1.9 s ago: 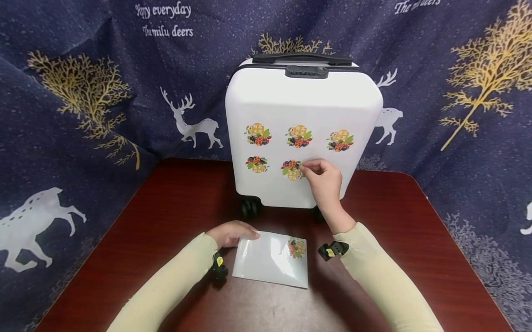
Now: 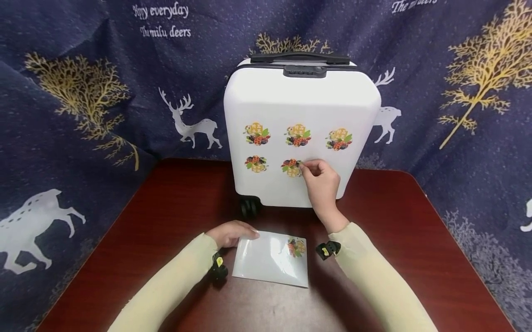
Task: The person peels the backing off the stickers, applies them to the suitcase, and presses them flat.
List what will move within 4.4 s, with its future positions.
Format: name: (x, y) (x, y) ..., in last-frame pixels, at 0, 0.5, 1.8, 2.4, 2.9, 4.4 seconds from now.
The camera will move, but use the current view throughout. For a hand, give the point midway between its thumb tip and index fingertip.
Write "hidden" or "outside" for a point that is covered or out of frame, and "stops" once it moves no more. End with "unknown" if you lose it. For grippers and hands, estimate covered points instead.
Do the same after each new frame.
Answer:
left hand: (257, 239) (257, 239) (257, 239) (258, 239) (257, 240) (276, 238)
right hand: (301, 164) (300, 165) (298, 213) (290, 237) (288, 242) (285, 241)

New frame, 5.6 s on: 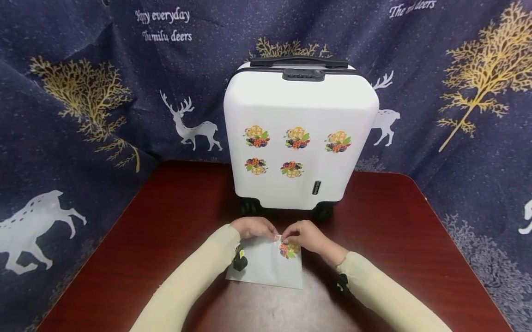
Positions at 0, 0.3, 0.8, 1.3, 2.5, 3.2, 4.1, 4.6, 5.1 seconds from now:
fruit sticker: (289, 250) (290, 250) (291, 251) (291, 250) (302, 242) (310, 213) (319, 187) (326, 177) (329, 174)
right hand: (282, 242) (284, 243) (288, 242) (292, 244) (304, 234) (316, 208) (328, 184) (335, 175) (339, 171)

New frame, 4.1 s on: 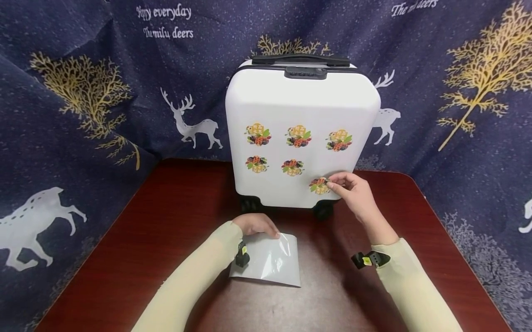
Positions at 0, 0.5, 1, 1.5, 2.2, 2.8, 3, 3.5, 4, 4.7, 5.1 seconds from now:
fruit sticker: (320, 185) (327, 176) stops
right hand: (329, 182) (336, 174) (339, 170) (339, 168) (336, 168) (336, 170) (337, 170) (337, 170) (336, 170) (334, 180) (318, 209)

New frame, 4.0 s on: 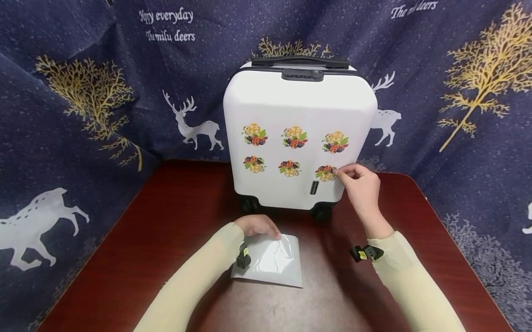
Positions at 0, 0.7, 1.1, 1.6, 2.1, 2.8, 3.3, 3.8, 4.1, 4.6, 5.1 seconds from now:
glossy white sticker backing sheet: (268, 259) (267, 259) (268, 260) (267, 259) (267, 257) (270, 259) (278, 259) (283, 247) (282, 241) stops
left hand: (279, 240) (279, 240) (279, 240) (278, 239) (277, 238) (278, 240) (260, 245) (249, 241) stops
right hand: (336, 171) (334, 181) (318, 210) (303, 243) (297, 250) (301, 255) (310, 255) (315, 248) (313, 244) stops

